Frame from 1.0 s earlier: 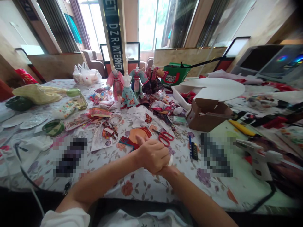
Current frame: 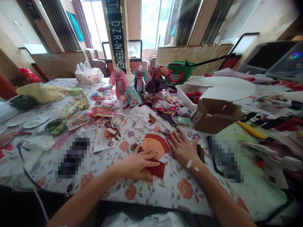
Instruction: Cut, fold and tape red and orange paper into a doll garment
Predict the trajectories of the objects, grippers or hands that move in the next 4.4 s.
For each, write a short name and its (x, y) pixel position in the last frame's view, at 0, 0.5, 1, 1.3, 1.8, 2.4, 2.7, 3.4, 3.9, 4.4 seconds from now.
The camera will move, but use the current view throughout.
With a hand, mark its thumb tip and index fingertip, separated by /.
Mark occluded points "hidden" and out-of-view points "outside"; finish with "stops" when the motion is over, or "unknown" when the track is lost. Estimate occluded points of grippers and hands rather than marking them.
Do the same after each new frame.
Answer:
red and orange paper doll garment: (151, 159) (144, 156) (153, 155) (154, 154) (150, 147) (150, 154) (150, 155) (143, 147) (143, 150) (146, 160)
left hand: (150, 177)/(159, 162) (137, 171)/(135, 167) (127, 145)/(132, 143) (136, 144)/(135, 142) (136, 138)/(131, 135) (129, 146)/(135, 143) (134, 145)/(134, 138) (120, 149)/(130, 147) (131, 154)/(131, 155) (134, 157)/(135, 154)
right hand: (171, 141)/(168, 133) (160, 152)/(156, 147) (171, 158)/(170, 159) (162, 143)/(159, 137) (164, 139)/(167, 141) (167, 149)/(160, 145) (167, 150)/(163, 139) (165, 155)/(161, 157) (160, 161)/(155, 163) (159, 155)/(163, 157)

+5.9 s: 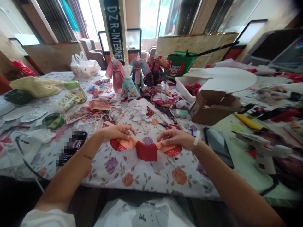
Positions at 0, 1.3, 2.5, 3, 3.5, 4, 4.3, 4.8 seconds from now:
red and orange paper doll garment: (146, 151) (146, 148) (146, 156) (146, 157) (145, 156) (145, 138) (145, 146) (146, 146)
left hand: (131, 138)/(134, 134) (121, 133)/(122, 130) (124, 142)/(125, 139) (139, 147)/(135, 147) (138, 145)/(136, 142) (133, 141)/(139, 142) (133, 155)/(140, 154) (138, 166)/(143, 151)
right hand: (161, 142)/(159, 142) (179, 149)/(180, 151) (168, 153)/(170, 153) (157, 151)/(159, 153) (155, 148)/(162, 154) (159, 146)/(152, 144) (158, 161)/(151, 156) (154, 157)/(148, 150)

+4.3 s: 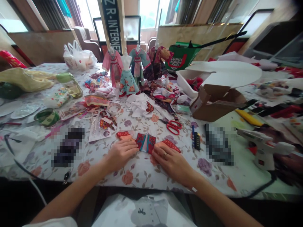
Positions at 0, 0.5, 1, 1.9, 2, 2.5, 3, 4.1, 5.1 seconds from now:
left hand: (132, 153)/(140, 151) (138, 164)/(144, 148) (121, 138)/(118, 134) (124, 137)/(125, 133) (124, 136)/(126, 133) (126, 138)/(127, 133) (125, 139)/(128, 134) (122, 135)/(125, 131) (141, 159)/(141, 141)
right hand: (159, 159)/(151, 153) (155, 155)/(148, 147) (139, 163)/(136, 143) (139, 160)/(138, 142) (139, 160)/(139, 143) (145, 139)/(147, 135) (144, 140)/(146, 137) (146, 139)/(143, 130) (146, 139)/(143, 131)

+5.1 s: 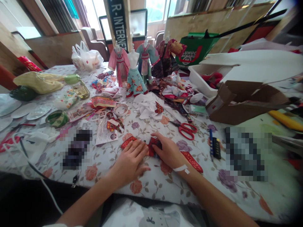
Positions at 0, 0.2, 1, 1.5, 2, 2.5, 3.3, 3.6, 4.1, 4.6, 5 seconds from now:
left hand: (150, 168)/(150, 147) (149, 172)/(149, 148) (151, 179)/(150, 147) (151, 181)/(150, 147) (147, 176)/(145, 143) (149, 177)/(143, 143) (167, 182)/(163, 149) (168, 183)/(165, 152) (175, 182)/(170, 147) (175, 182)/(166, 147) (180, 201)/(178, 161)
right hand: (155, 145)/(151, 135) (155, 144)/(152, 134) (155, 143)/(152, 134) (153, 157)/(148, 147) (151, 172)/(147, 152) (151, 173)/(147, 152) (172, 167)/(166, 157) (169, 170)/(162, 159) (172, 173)/(165, 160) (194, 162)/(196, 167) (192, 160)/(194, 163)

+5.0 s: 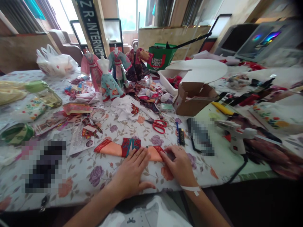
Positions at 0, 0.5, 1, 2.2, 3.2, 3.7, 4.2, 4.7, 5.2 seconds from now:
left hand: (154, 188)/(152, 153) (154, 188)/(151, 153) (153, 184)/(150, 154) (152, 179)/(146, 154) (152, 175)/(148, 149) (150, 182)/(145, 149) (160, 192)/(153, 152) (152, 193)/(148, 154) (151, 187)/(143, 149)
right hand: (162, 150)/(164, 152) (160, 147)/(160, 149) (160, 147)/(160, 148) (159, 145)/(157, 143) (164, 145)/(165, 142) (147, 174)/(147, 150) stops

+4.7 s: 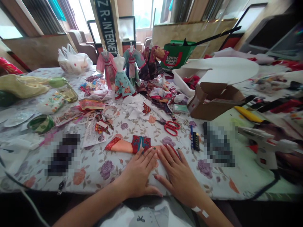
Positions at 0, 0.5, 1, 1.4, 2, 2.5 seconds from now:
left hand: (162, 197)/(159, 156) (161, 190)/(154, 150) (164, 192)/(158, 153) (162, 190)/(155, 152) (159, 189)/(154, 152) (152, 183)/(158, 158)

